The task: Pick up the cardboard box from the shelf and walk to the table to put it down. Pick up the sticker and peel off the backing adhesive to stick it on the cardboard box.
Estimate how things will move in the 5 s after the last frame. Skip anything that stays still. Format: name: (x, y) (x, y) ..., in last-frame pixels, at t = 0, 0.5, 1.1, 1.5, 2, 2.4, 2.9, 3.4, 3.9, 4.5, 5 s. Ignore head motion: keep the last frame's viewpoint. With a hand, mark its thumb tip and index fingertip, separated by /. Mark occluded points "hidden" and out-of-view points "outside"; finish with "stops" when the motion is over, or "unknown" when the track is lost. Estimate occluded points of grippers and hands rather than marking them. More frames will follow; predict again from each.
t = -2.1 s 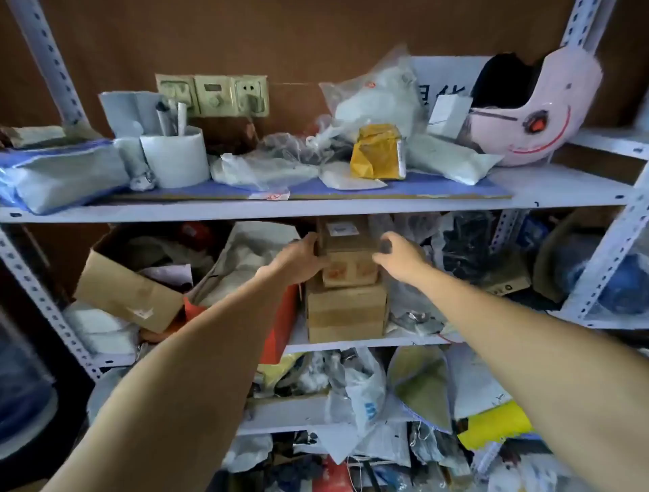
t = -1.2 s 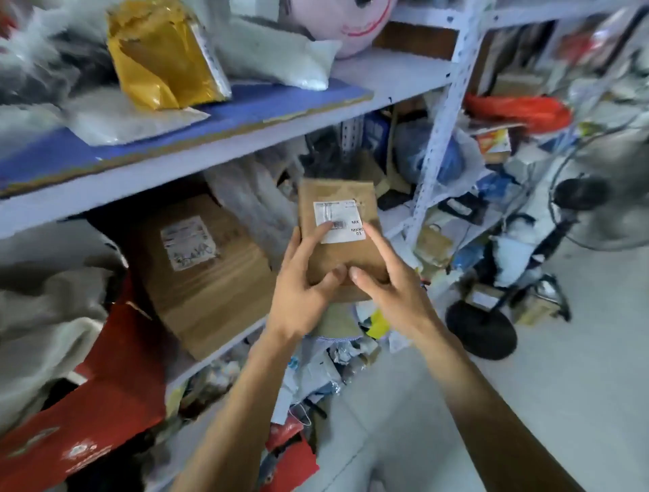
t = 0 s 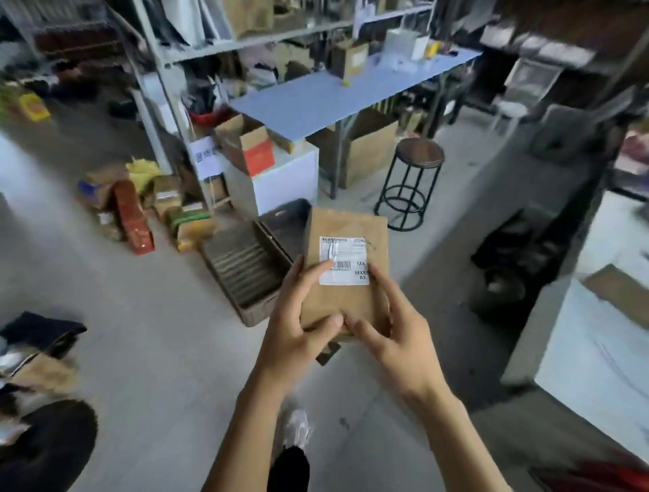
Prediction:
small sealed cardboard box with white label: (345, 272) (407, 152) (427, 86) (416, 59) (408, 48) (384, 41) (361, 45) (350, 55) (346, 76) (352, 79) (346, 78)
left hand: (339, 314)/(333, 262) (401, 180)/(402, 141) (424, 106)/(420, 74) (412, 69)/(410, 49) (405, 53)/(403, 39) (382, 44)/(380, 33) (366, 51)/(356, 40) (359, 58)/(346, 53) (354, 79)/(345, 74) (358, 80)/(351, 76) (355, 81)/(344, 75)
right hand: (350, 318)/(370, 263) (403, 168)/(424, 140) (426, 98)/(440, 77) (415, 66)/(426, 53) (411, 53)/(415, 41) (390, 47)/(390, 34) (367, 48)/(364, 38) (362, 56)/(351, 47) (357, 79)/(349, 70) (361, 76)/(354, 72) (355, 76)/(348, 72)

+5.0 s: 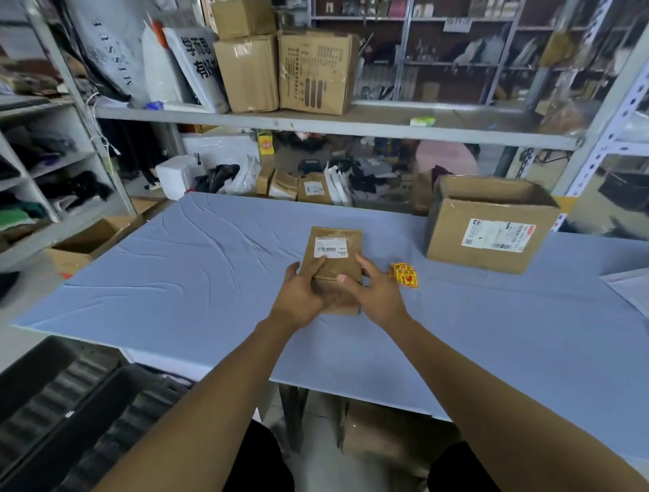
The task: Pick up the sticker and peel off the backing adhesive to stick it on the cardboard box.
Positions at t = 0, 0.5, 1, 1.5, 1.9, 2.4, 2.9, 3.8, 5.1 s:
small sealed cardboard box with white label: (334, 267) (323, 269) (314, 264) stops
yellow and red sticker: hidden hidden hidden (408, 275) (410, 272) (388, 304) (343, 323) (344, 311) (348, 311)
left hand: (337, 290)/(322, 256) (299, 290)/(301, 251) (288, 298)/(268, 280) (401, 285)/(397, 276) (392, 281)/(399, 277) (396, 301)/(392, 294) (342, 311)/(344, 314) (343, 316)/(345, 317) (344, 316)/(348, 318)
right hand: (338, 276)/(354, 254) (342, 286)/(349, 253) (349, 310)/(367, 261) (425, 290)/(428, 283) (414, 276)/(421, 286) (397, 301)/(396, 305) (349, 308)/(346, 311) (352, 314)/(345, 316) (352, 319)/(348, 322)

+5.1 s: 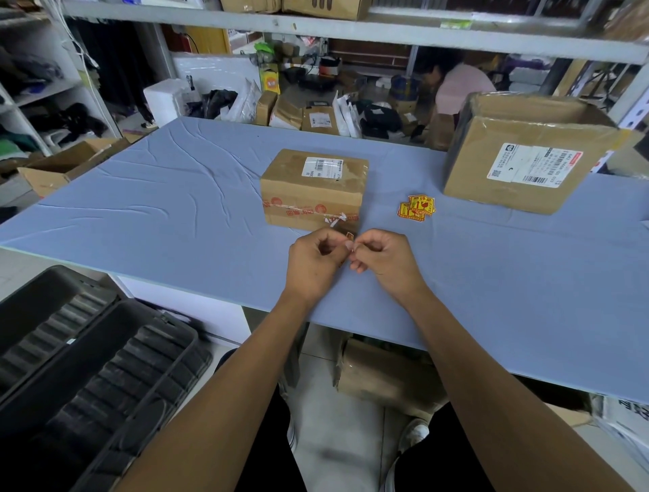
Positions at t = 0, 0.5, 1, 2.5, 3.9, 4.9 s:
yellow and red sticker: (350, 239) (352, 243) (337, 228) (344, 233) (343, 213) (341, 209)
white sticker backing paper: hidden (370, 243) (350, 241) (355, 259) stops
left hand: (345, 244)/(350, 247) (332, 240)/(341, 243) (330, 239)/(336, 246) (326, 233)/(329, 227) (326, 202)/(325, 207) (325, 186)/(322, 175)
right hand: (354, 249)/(350, 251) (389, 246)/(384, 251) (363, 249)/(363, 247) (363, 228)/(373, 208) (351, 208)/(359, 225) (352, 196)/(361, 183)

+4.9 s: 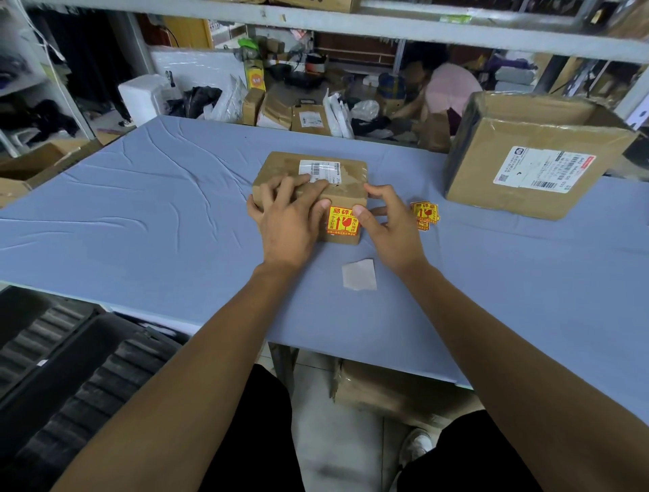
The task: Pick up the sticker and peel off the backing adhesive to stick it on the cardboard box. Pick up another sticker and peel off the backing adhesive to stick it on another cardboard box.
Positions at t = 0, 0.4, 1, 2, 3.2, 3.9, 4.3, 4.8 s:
white sticker backing paper: (359, 275) (359, 275) (359, 275) (359, 275) (367, 285) (367, 279) (414, 248) (549, 138)
left hand: (325, 196)/(321, 183) (335, 233)/(319, 183) (341, 233)/(318, 186) (332, 215)/(320, 186) (355, 283)/(360, 279) (369, 274)/(371, 278) (414, 256)/(414, 248) (566, 135)/(562, 127)
right hand: (355, 206)/(363, 191) (342, 229)/(364, 193) (334, 234)/(363, 194) (345, 218)/(364, 192) (369, 279)/(370, 284) (369, 283)/(374, 278) (421, 257)/(423, 243) (590, 128)/(565, 129)

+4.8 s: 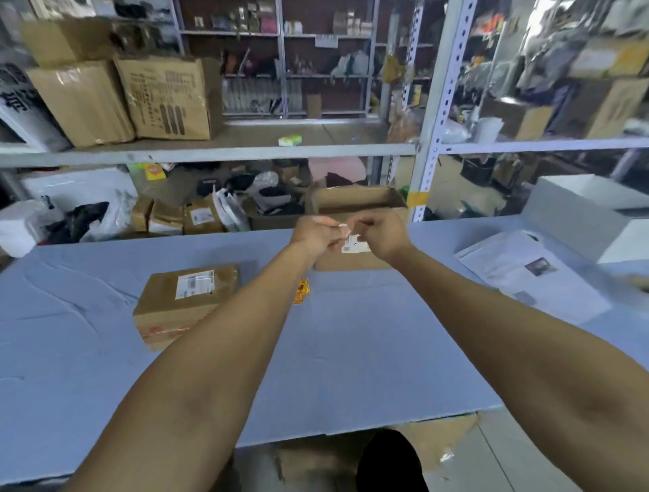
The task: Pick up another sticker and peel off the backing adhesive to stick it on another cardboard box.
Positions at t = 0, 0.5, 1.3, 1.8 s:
small sealed cardboard box with white label: (186, 301) (186, 301) (197, 305) (284, 308)
yellow and red sticker: hidden hidden (219, 323) (312, 327)
left hand: (348, 233)/(344, 229) (334, 185)/(335, 188) (171, 333)/(153, 285) (256, 327)/(245, 286)
right hand: (360, 227)/(348, 228) (375, 198)/(373, 205) (218, 325)/(226, 276) (314, 325)/(315, 283)

